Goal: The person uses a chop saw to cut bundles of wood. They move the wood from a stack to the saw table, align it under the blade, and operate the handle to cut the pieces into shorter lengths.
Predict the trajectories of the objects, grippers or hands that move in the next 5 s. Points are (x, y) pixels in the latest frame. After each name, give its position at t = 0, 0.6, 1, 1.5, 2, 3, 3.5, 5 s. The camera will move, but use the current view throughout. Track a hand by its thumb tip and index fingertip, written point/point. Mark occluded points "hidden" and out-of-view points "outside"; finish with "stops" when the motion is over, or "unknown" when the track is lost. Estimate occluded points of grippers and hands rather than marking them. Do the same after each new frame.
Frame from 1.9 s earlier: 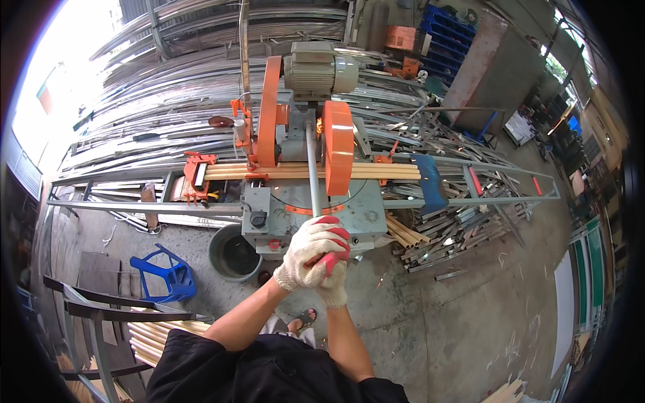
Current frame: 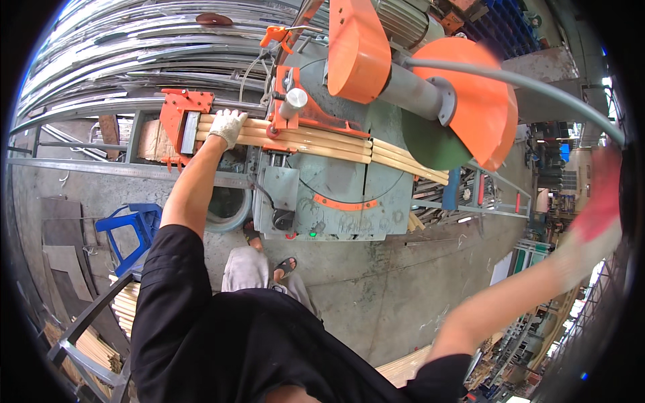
orange chop saw head with lever handle: (428, 96) (419, 79) stops
bundle of short wood-coloured tubes: (287, 139) (284, 139) (282, 139) (238, 279) (215, 277) (172, 341) (156, 308) hidden
bundle of wood-coloured tube offcuts: (410, 162) (410, 162) (410, 162) (410, 162) (410, 162) (410, 162) (410, 162) (433, 239)
left hand: (230, 140)/(243, 114) (229, 147)/(242, 121) (235, 132)/(243, 120) (195, 307)/(186, 295) (227, 283)/(222, 281) (194, 329)/(196, 333) (188, 299)/(171, 308) (311, 305)/(290, 297)
right hand: (585, 186)/(583, 157) (334, 242)/(336, 248) (328, 247)/(332, 251) (338, 269)/(341, 269) (340, 269)/(342, 268) (313, 261)/(317, 259) (349, 277)/(354, 272) (443, 263)/(447, 255)

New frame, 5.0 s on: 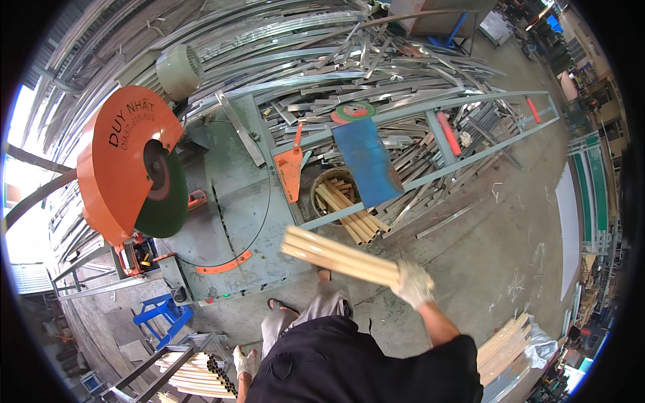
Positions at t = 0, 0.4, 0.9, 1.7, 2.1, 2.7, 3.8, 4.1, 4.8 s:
bundle of wood-coloured tube offcuts: (353, 260) (367, 231) (345, 211) hidden hidden hidden hidden hidden hidden
left hand: (256, 353)/(239, 347) (259, 354)/(242, 349) (300, 387)/(290, 390) (378, 381)/(381, 378) outside outside outside outside outside
right hand: (395, 280)/(400, 266) (398, 273)/(405, 264) (351, 257)/(354, 253) (290, 339)/(291, 336) (259, 386)/(261, 384) outside outside outside outside

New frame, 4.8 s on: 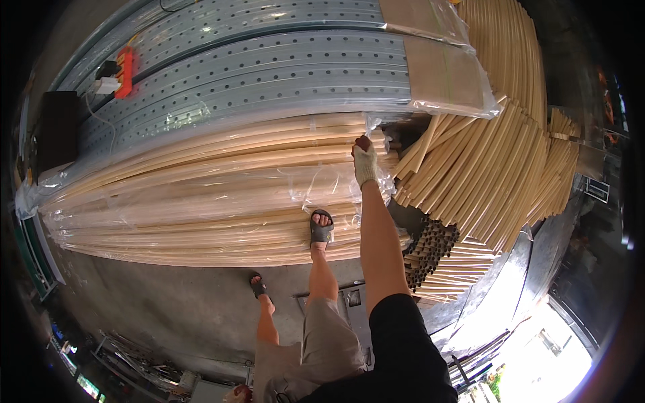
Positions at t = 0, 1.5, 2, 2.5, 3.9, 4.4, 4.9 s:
bundle of long wood-coloured tubes: (192, 153) (188, 169) (140, 258) hidden (136, 386) (164, 397) outside
left hand: (245, 390)/(247, 387) (264, 381)/(265, 378) (260, 259)/(264, 242) outside outside outside outside
right hand: (350, 147)/(352, 139) (360, 140)/(359, 135) (397, 238)/(393, 229) unknown

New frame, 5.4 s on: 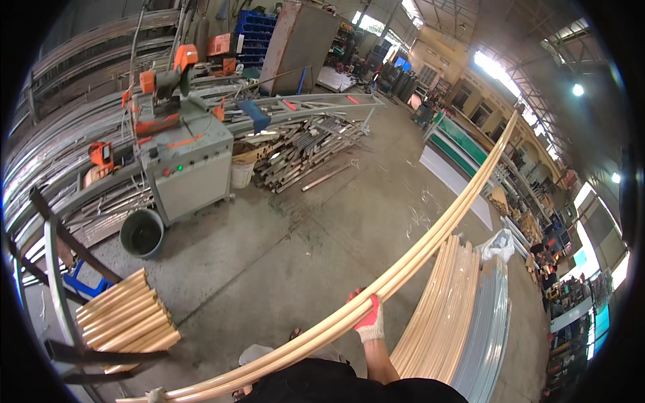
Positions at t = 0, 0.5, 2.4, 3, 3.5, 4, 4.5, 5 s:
bundle of long wood-coloured tubes: (368, 300) (361, 207) (302, 121) (275, 134) (246, 141) (230, 146) (221, 145) (229, 147)
left hand: outside/(166, 395) (209, 339)/(200, 333) (256, 110)/(249, 113) (235, 123)/(230, 119) (211, 127)/(202, 125) (232, 164)/(226, 177) (226, 163)/(221, 175) (132, 145)/(131, 153)
right hand: (374, 293)/(363, 289) (357, 180)/(350, 181) (328, 98)/(321, 101) (284, 107)/(280, 113) (245, 113)/(241, 119) (227, 121)/(223, 126) (221, 121)/(218, 129) (223, 117)/(224, 122)

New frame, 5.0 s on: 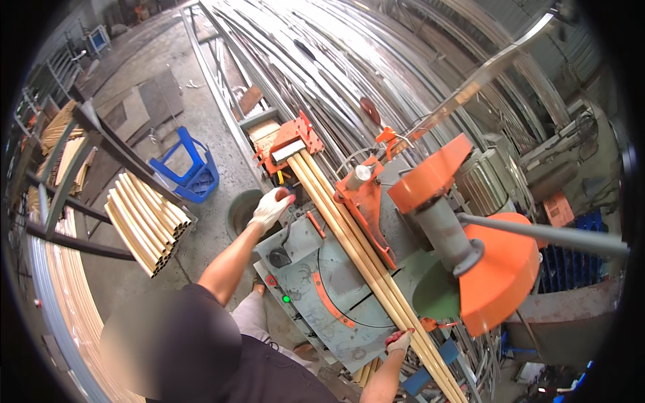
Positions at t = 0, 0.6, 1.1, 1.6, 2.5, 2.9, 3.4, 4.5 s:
bundle of long wood-coloured tubes: (401, 317) (394, 294) (394, 291) (392, 284) (404, 300) (403, 302) (421, 328) (421, 328)
left hand: (293, 202)/(288, 202) (314, 176)/(314, 179) (313, 171)/(307, 179) (312, 167)/(316, 169) (311, 166)/(315, 170) (310, 169)/(315, 173) (265, 189)/(267, 190) (151, 183)/(155, 176)
right hand: (416, 328)/(403, 334) (322, 349)/(317, 356) (300, 352)/(299, 356) (294, 336)/(293, 345) (292, 328)/(298, 326) (296, 328)/(301, 328) (301, 343)/(299, 348) unknown

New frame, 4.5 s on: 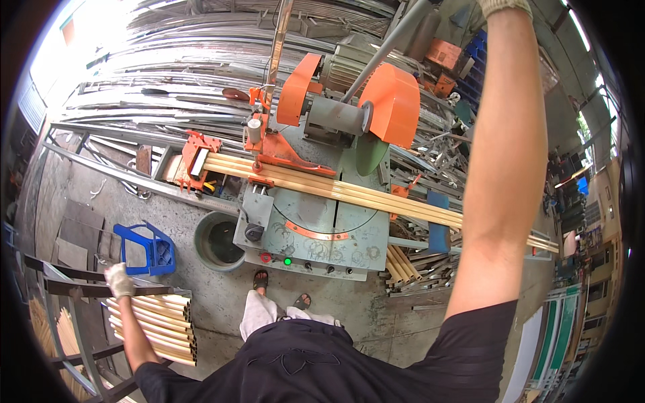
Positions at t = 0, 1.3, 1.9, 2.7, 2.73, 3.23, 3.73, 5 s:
orange chop saw head with lever handle: (348, 109) (325, 145) (334, 154) (331, 155) (328, 155) (329, 158) (334, 156) hidden
left hand: (131, 273)/(129, 266) (329, 359)/(369, 328) (348, 351)/(366, 341) (341, 355)/(357, 347) (339, 354)/(355, 346) (326, 353)/(341, 352) (320, 354)/(334, 354) (234, 171)/(241, 155)

